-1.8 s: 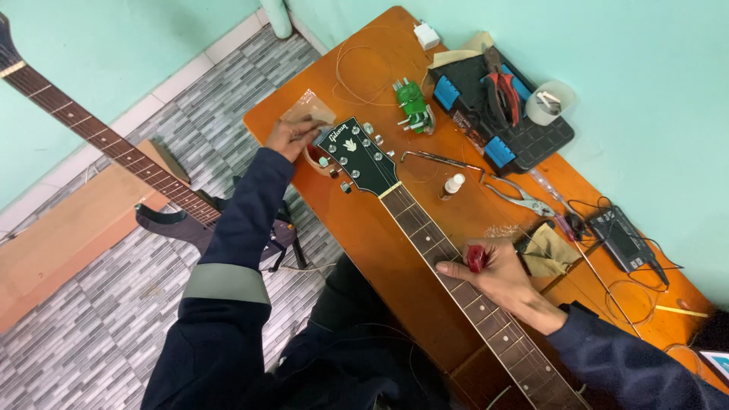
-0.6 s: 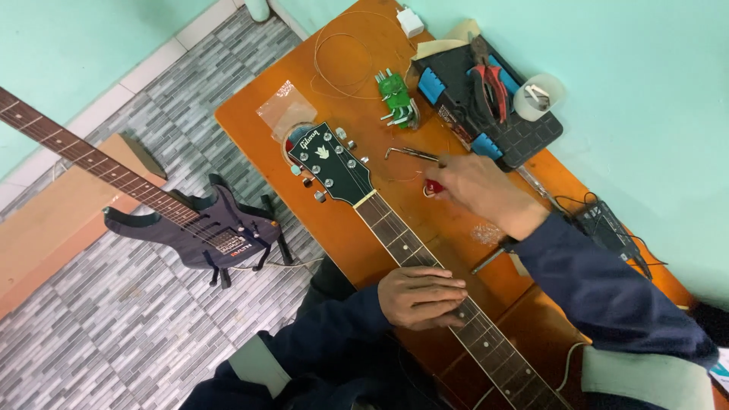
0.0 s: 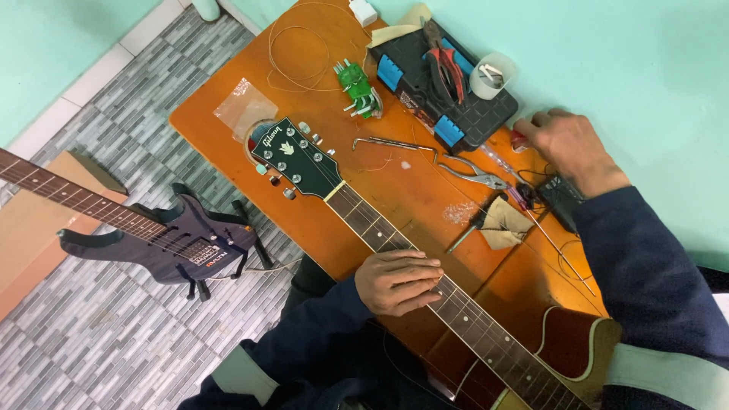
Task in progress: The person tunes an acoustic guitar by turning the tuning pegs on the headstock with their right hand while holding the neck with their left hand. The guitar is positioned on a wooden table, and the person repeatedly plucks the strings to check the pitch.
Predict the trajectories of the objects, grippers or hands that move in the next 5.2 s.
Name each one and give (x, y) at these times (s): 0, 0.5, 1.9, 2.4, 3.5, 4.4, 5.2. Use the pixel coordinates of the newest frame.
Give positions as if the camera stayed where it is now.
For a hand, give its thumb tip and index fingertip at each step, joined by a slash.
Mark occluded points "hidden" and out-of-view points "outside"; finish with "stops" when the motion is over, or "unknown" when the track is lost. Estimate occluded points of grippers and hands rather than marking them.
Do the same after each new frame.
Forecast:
red string winder: (518, 139) (441, 156) (301, 120) (303, 124) (310, 130) (305, 119) (313, 119)
small spray bottle with white cap: (474, 158) (529, 133) stops
left hand: (440, 296)/(438, 283) (443, 294)/(442, 282) (436, 292)/(436, 279) (433, 291)/(430, 283) (435, 290)/(438, 278) (432, 292)/(435, 282) (428, 297)/(414, 267)
right hand: (526, 139)/(527, 129) (448, 155)/(427, 150) (302, 100)/(312, 108) (313, 109)/(318, 121) (329, 126)/(338, 139) (314, 105)/(320, 116) (328, 111)/(328, 119)

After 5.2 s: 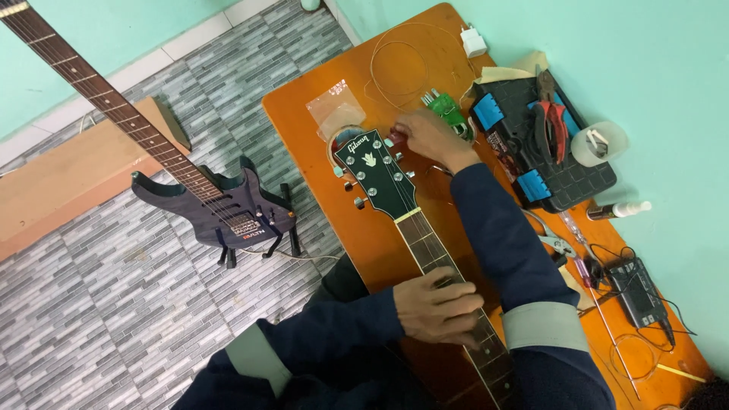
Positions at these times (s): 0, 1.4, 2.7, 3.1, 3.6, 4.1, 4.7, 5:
left hand: (478, 352)/(470, 317) (513, 337)/(488, 311) (511, 330)/(485, 312) (510, 333)/(484, 313) (512, 328)/(488, 311) (511, 332)/(485, 310) (511, 327)/(480, 312) (509, 328)/(487, 311)
right hand: (414, 131)/(412, 139) (388, 126)/(390, 133) (405, 139)/(384, 130) (426, 143)/(405, 143) (410, 122)/(394, 122) (430, 144)/(405, 147) (435, 159)/(411, 158) (414, 123)/(403, 123)

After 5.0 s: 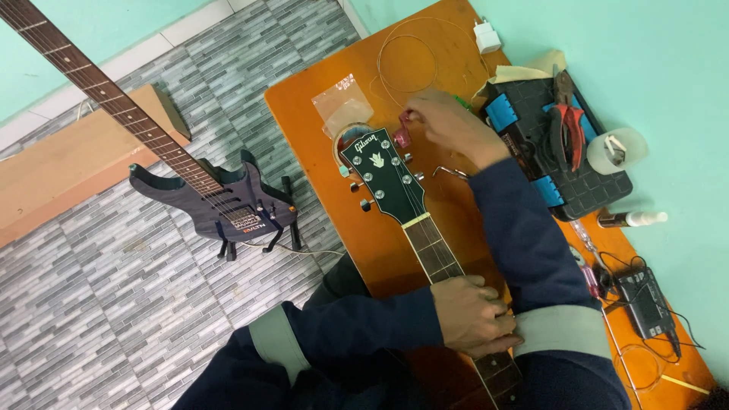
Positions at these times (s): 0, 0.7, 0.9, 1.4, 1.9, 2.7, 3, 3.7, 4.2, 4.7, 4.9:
red string winder: (403, 131) (400, 89) (417, 111) (405, 143) (402, 144) (403, 145) (402, 135) (407, 144) (408, 146) (402, 132) (408, 139)
left hand: (519, 345)/(495, 324) (519, 338)/(499, 321) (522, 337)/(493, 323) (521, 340)/(492, 326) (522, 338)/(495, 326) (521, 335)/(490, 324) (523, 364)/(493, 338) (495, 390)/(470, 348) (471, 283)/(441, 272) stops
right hand: (425, 124)/(413, 125) (431, 87)/(416, 88) (428, 104)/(422, 111) (420, 152)/(413, 147) (427, 148)/(402, 146) (424, 156)/(410, 159) (421, 127)/(413, 131) (435, 146)/(419, 154) (423, 149)/(414, 153) (405, 122)/(402, 127) (425, 130)/(423, 138)

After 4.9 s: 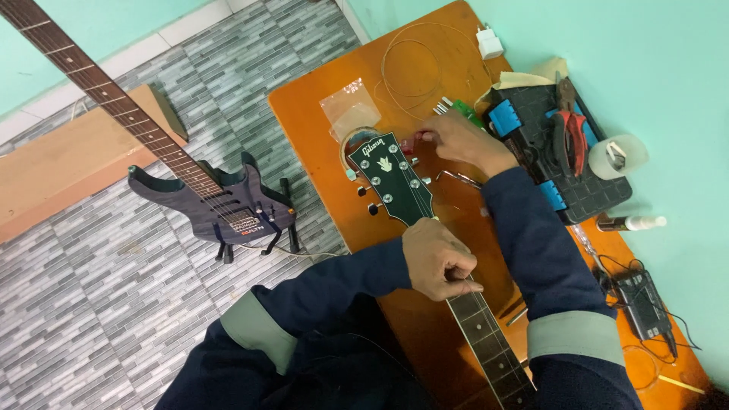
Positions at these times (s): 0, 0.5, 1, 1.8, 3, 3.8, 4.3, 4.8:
red string winder: (411, 143) (412, 152) (413, 148) (411, 151) (495, 120) (477, 187) (439, 153) (421, 153)
left hand: (479, 286)/(443, 275) (483, 289)/(445, 275) (483, 288)/(446, 277) (481, 287)/(445, 273) (494, 347)/(466, 334) (453, 344)/(474, 316) (485, 355)/(485, 315) (491, 344)/(497, 309)
right hand: (428, 134)/(426, 142) (428, 157)/(421, 165) (424, 151)/(410, 152) (431, 159)/(421, 165) (516, 121)/(500, 134) (473, 189)/(477, 175) (435, 151)/(435, 143) (433, 144)/(418, 140)

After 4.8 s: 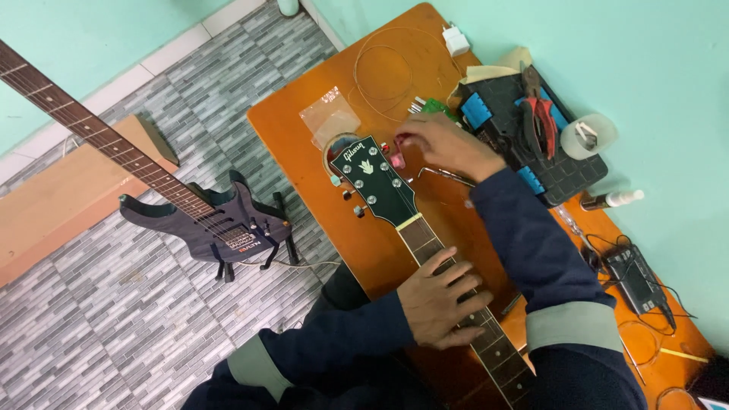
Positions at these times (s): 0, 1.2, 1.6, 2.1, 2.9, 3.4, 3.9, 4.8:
left hand: (483, 332)/(486, 297) (468, 326)/(456, 307) (467, 324)/(467, 295) (468, 324)/(463, 305) (469, 325)/(470, 299) (468, 319)/(477, 293) (465, 321)/(474, 297) (470, 319)/(464, 301)
right hand: (409, 142)/(394, 140) (419, 157)/(410, 163) (416, 142)/(409, 153) (416, 173)/(419, 184) (394, 160)/(392, 165) (405, 153)/(405, 151) (425, 147)/(406, 148) (420, 145)/(399, 146)

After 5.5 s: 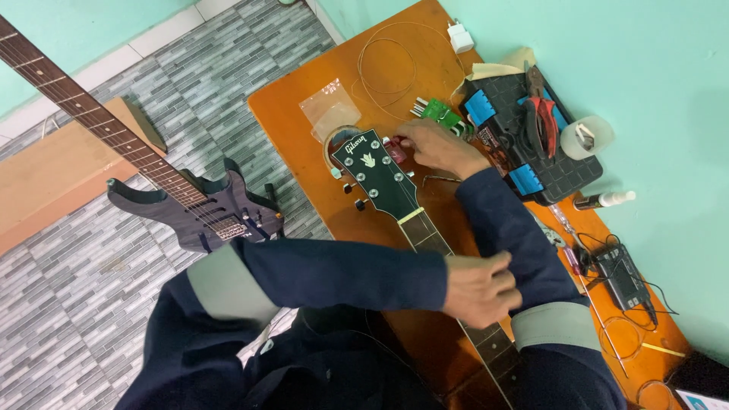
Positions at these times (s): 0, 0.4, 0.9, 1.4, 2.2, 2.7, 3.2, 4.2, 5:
left hand: (497, 307)/(487, 298) (472, 277)/(467, 264) (467, 267)/(474, 263) (464, 255)/(463, 254) (459, 253)/(482, 246) (462, 254)/(478, 243) (462, 254)/(475, 243) (460, 253)/(469, 247) (460, 252)/(463, 248)
right hand: (412, 142)/(394, 142) (414, 140)/(396, 144) (430, 167)/(416, 171) (421, 162)/(410, 156) (425, 168)/(413, 170) (420, 170)/(413, 175) (413, 166)/(411, 167) (394, 146)/(388, 141) (418, 158)/(401, 122)

